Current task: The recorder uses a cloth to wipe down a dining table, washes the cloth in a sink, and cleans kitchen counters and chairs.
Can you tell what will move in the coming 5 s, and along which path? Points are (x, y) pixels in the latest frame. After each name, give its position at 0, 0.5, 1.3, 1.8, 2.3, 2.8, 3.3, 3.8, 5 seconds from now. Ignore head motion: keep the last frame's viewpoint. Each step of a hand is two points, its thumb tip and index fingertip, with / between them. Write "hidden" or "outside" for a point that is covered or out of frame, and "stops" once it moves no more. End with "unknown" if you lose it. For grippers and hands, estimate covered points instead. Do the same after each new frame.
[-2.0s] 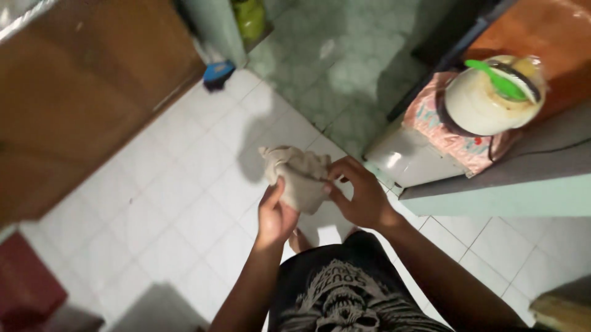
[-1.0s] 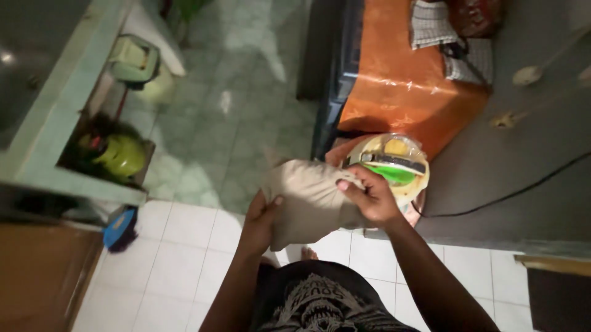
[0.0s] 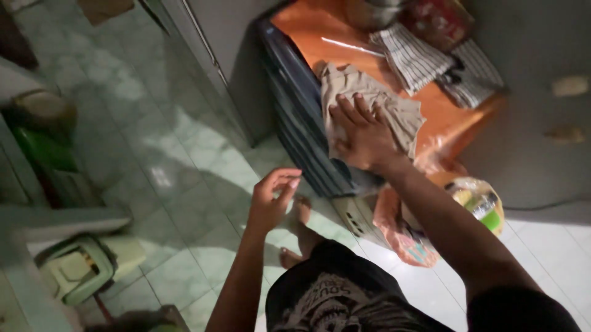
beige cloth: (369, 109) (388, 142) (339, 69) (409, 157) (401, 109) (386, 195) (366, 244) outside outside
left hand: (296, 182)/(298, 173) (276, 53)/(272, 42) (283, 31)/outside (296, 32)/outside (343, 92)/(361, 40) (346, 106)/(363, 84) (363, 237)/(375, 235) (433, 324)/outside outside
right hand: (335, 143)/(334, 109) (399, 152)/(402, 138) (315, 82)/(333, 64) (437, 165)/(447, 155) (383, 129)/(407, 107) (424, 205)/(413, 193) (344, 255)/(393, 261) outside outside

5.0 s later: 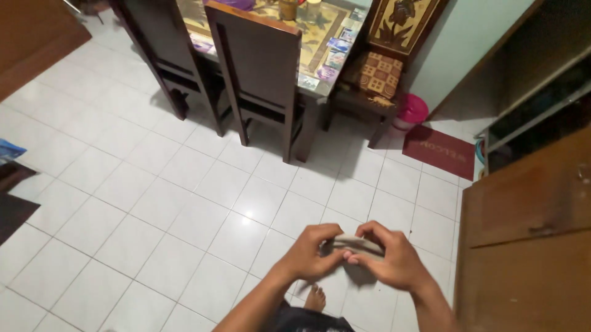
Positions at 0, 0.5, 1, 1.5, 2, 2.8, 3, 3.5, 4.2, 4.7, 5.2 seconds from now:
beige cloth: (353, 247) (359, 149) (314, 76) (335, 40) (343, 24) (318, 29) (307, 36) (284, 56) (247, 59) (228, 84) (132, 96)
carved wooden dining chair: (263, 83) (263, 83) (263, 83) (263, 83) (256, 79) (245, 99) (234, 111) (217, 119) (227, 67) (218, 73) (202, 95)
left hand: (348, 254)/(340, 246) (335, 147)/(332, 141) (296, 56)/(288, 60) (273, 40)/(264, 51) (273, 32)/(268, 43) (242, 70)/(240, 77) (226, 92)/(225, 97) (201, 110)/(190, 123) (259, 56)/(248, 58) (226, 83)/(224, 88) (214, 92)/(178, 121)
right hand: (350, 257)/(358, 242) (378, 153)/(378, 146) (330, 74)/(318, 80) (354, 16)/(342, 15) (354, 13)/(343, 16) (324, 26)/(315, 23) (314, 29)/(304, 24) (293, 45)/(282, 43) (260, 59)/(257, 63) (251, 93)/(241, 100) (127, 93)/(111, 77)

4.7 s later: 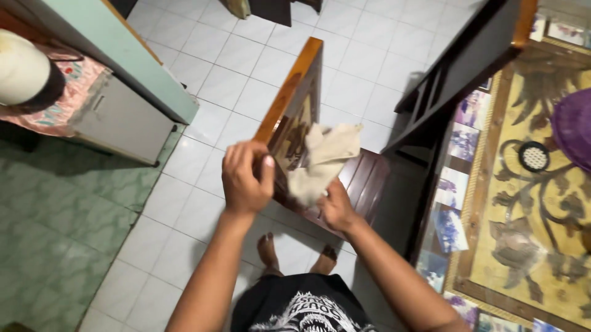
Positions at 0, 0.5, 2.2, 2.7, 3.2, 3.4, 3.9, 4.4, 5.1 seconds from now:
beige cloth: (323, 161) (290, 58) (324, 108) (306, 188) (316, 171) (317, 155) (310, 178) (342, 151) (329, 159)
carved wooden dining chair: (309, 148) (281, 134) (302, 118) (300, 139) (299, 152) stops
left hand: (275, 163)/(272, 161) (266, 150)/(234, 117) (256, 162)/(237, 142) unknown
right hand: (312, 195)/(303, 182) (290, 53)/(303, 30) (298, 125)/(299, 115) (326, 185)/(308, 180) (298, 188)/(304, 175) (296, 163)/(301, 150) (314, 180)/(309, 174) (332, 157)/(343, 145) (315, 183)/(318, 169)

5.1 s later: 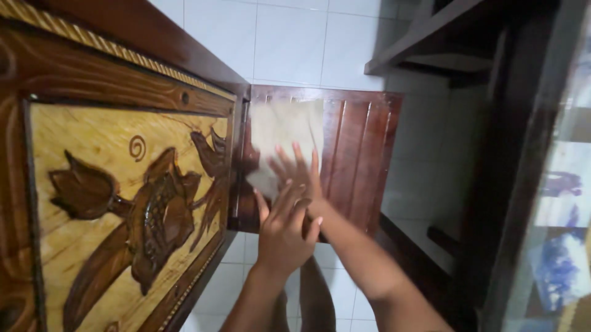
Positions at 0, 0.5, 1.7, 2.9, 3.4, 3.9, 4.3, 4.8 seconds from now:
beige cloth: (286, 138) (363, 131) (319, 139) (348, 223) (393, 321) outside outside hidden
carved wooden dining chair: (222, 171) (222, 171) (222, 171) hidden (193, 298) (330, 305) (474, 288) outside
left hand: (318, 219)/(309, 198) (339, 228)/(334, 211) (267, 291)/(269, 283) unknown
right hand: (273, 191)/(271, 164) (348, 135)/(364, 111) (301, 152)/(313, 122) (355, 255)/(346, 231) outside/(417, 315) outside outside unknown

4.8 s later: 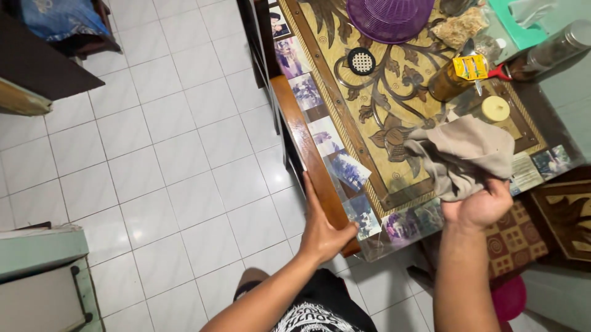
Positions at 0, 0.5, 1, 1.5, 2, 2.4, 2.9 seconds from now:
beige cloth: (462, 157) (411, 152) (291, 90) (247, 20) (283, 21) (288, 39) (247, 15)
carved wooden dining chair: (309, 171) (325, 172) (327, 168) stops
carved wooden dining chair: (259, 51) (259, 51) (259, 51) (259, 51) (263, 34) (246, 50) (220, 70)
left hand: (358, 224)/(300, 174) (357, 223)/(310, 161) (233, 95)/(246, 87) outside/(231, 8) outside outside outside
right hand: (492, 168)/(489, 132) (442, 162)/(440, 121) (320, 98)/(322, 69) (264, 34)/(262, 13) (288, 34)/(301, 19) (298, 48)/(308, 36) (260, 24)/(258, 9)

